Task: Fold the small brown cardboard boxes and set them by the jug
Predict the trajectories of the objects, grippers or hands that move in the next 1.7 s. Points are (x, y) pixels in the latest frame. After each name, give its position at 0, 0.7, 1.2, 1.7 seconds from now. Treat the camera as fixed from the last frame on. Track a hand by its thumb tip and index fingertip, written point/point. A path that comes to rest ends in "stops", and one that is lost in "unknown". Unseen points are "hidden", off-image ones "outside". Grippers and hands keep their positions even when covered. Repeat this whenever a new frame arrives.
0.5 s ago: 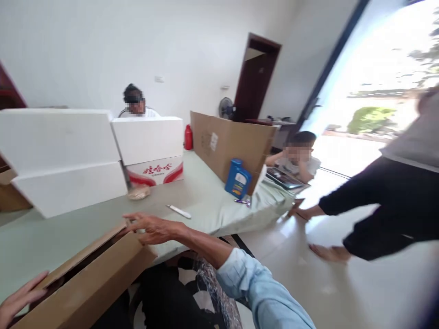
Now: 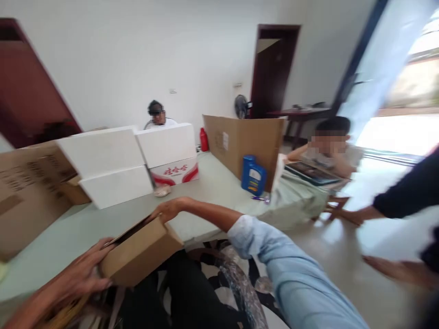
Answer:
small brown cardboard box: (141, 251) (143, 243) (143, 240) (148, 239)
right hand: (158, 223)/(146, 226) (165, 224)/(151, 220) (156, 215)/(158, 208) (163, 210)/(156, 208)

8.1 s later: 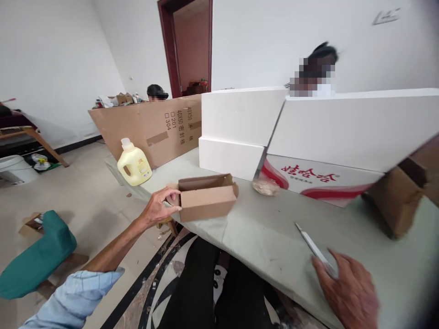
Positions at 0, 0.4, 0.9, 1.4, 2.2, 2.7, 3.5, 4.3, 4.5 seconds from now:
small brown cardboard box: (206, 198) (237, 233) (239, 240) (240, 254) (232, 234) (234, 236) (234, 231) (237, 237) (237, 238)
white utility knife: (316, 250) (316, 250) (316, 250) (316, 250) (314, 253) (325, 254) (319, 241) (249, 255) (247, 256)
left hand: (180, 205)/(180, 195) (196, 233)/(200, 221) (194, 241)/(203, 212) (193, 248)/(210, 235) (205, 256)/(196, 222) (206, 259)/(198, 230) (207, 254)/(199, 224) (211, 261)/(204, 230) (211, 261)/(204, 231)

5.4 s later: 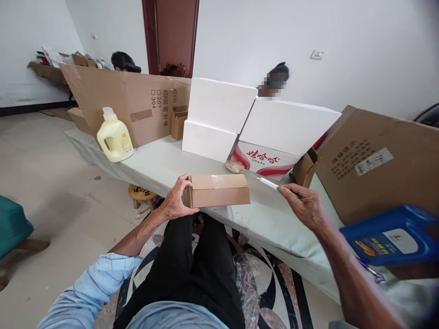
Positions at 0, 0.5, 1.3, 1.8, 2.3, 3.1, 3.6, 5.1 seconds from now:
small brown cardboard box: (218, 191) (219, 191) (213, 194) (213, 196) (211, 200) (212, 196) (213, 194) (207, 203)
white utility knife: (272, 185) (260, 210) (267, 218) stops
left hand: (196, 209)/(192, 188) (195, 209)/(193, 187) (190, 217)/(192, 182) (189, 193)/(182, 188) (202, 187)/(209, 184) (209, 195)/(212, 197) (210, 191)/(213, 195) (194, 192)/(194, 196)
right hand: (277, 190)/(276, 197) (263, 203)/(260, 202) (230, 204)/(238, 201) (233, 209)/(237, 209) (233, 212)/(239, 214) (231, 199)/(234, 205) (231, 198)/(240, 208) (228, 207)/(235, 215)

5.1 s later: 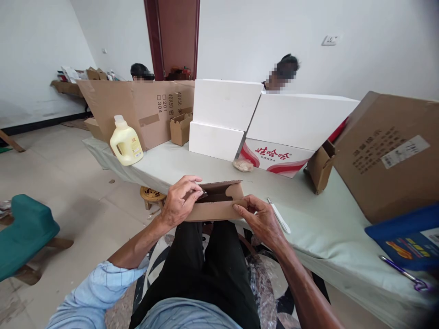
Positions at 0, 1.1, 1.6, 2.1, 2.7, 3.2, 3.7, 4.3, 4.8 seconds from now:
small brown cardboard box: (215, 201) (211, 218) (221, 220) stops
left hand: (200, 190)/(201, 195) (199, 199)/(198, 202) (214, 208)/(214, 209) (219, 222)/(223, 217) (218, 221)/(226, 208) (218, 228)/(221, 206) (221, 204)/(220, 205) (222, 222)/(220, 224) (221, 214)/(218, 222)
right hand: (236, 204)/(243, 212) (240, 207)/(243, 230) (257, 214)/(253, 236) (254, 213)/(249, 235) stops

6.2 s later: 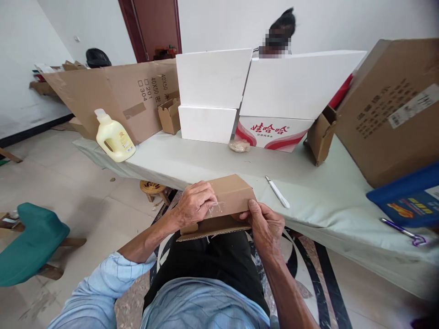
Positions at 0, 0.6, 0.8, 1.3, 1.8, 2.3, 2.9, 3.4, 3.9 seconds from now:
small brown cardboard box: (218, 207) (215, 209) (216, 204) (218, 197) (215, 181) (221, 193) (229, 187) (228, 189) (218, 189)
left hand: (217, 198)/(214, 207) (213, 210)/(210, 215) (213, 208)/(212, 212) (206, 199)/(198, 199) (207, 165)/(201, 165) (242, 143)/(242, 140) (238, 147)/(241, 142) (241, 148)/(244, 149) unknown
right hand: (250, 199)/(244, 216) (249, 198)/(243, 217) (250, 198)/(243, 215) (255, 193)/(247, 209) (247, 176)/(238, 192) (251, 192)/(247, 208) (250, 194)/(248, 206) (249, 193)/(246, 206) (247, 190)/(242, 206)

